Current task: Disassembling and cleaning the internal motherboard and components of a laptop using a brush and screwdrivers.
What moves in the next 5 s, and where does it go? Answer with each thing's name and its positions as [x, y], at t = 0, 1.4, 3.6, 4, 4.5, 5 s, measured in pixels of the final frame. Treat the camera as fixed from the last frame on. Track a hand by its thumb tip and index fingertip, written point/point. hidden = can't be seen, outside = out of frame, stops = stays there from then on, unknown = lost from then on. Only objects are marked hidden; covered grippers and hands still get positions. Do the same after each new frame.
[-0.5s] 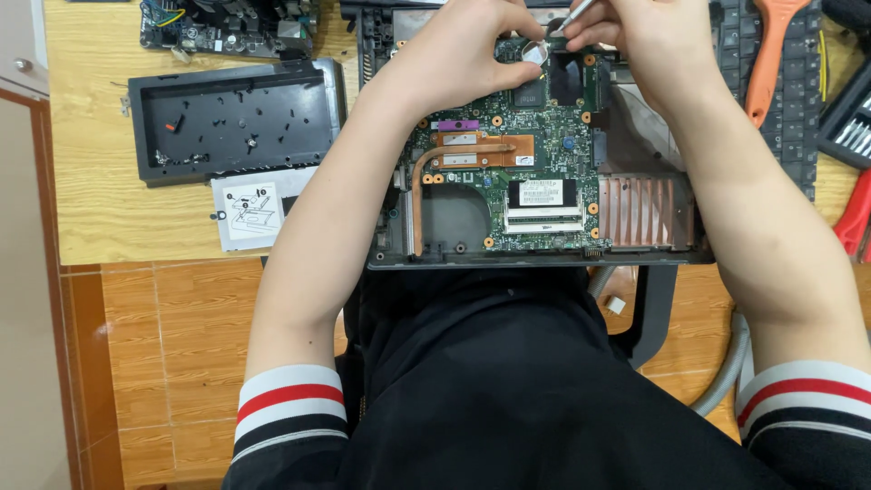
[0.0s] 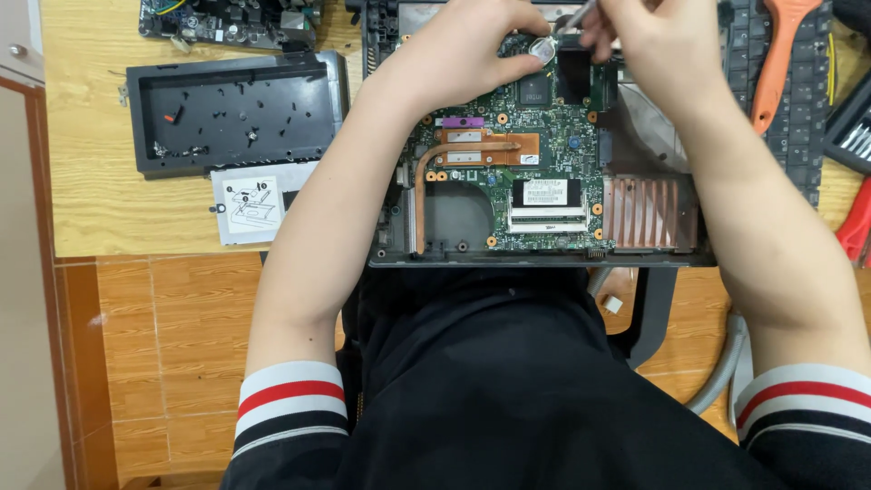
silver precision screwdriver: [580, 15] [570, 17] [601, 35] [609, 33] [579, 29] [571, 36]
right hand: outside/[595, 8] [555, 36]/[560, 26] [603, 36]/[594, 32] [608, 31]/[593, 32] [609, 13]/[592, 28] [585, 31]/[592, 29]

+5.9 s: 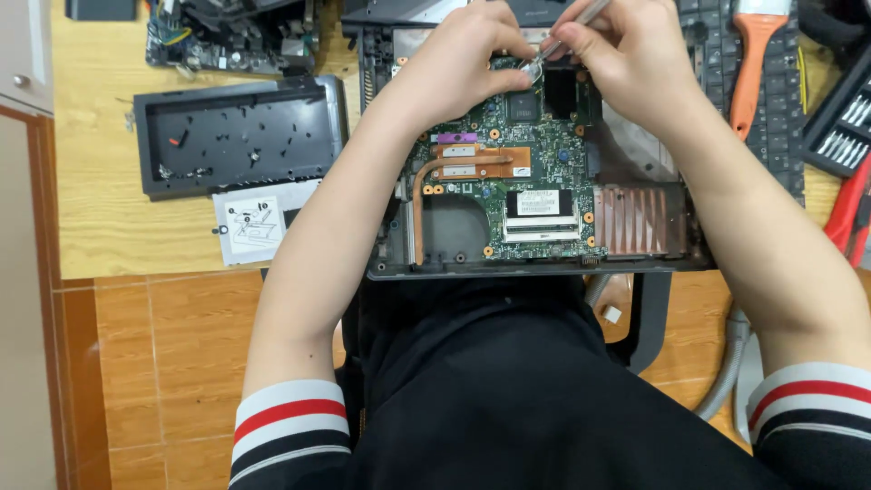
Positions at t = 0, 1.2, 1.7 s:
silver precision screwdriver: [581, 20] [577, 12] [597, 8]
right hand: [568, 31]/[567, 36] [573, 3]/[568, 14] [591, 4]/[574, 18]

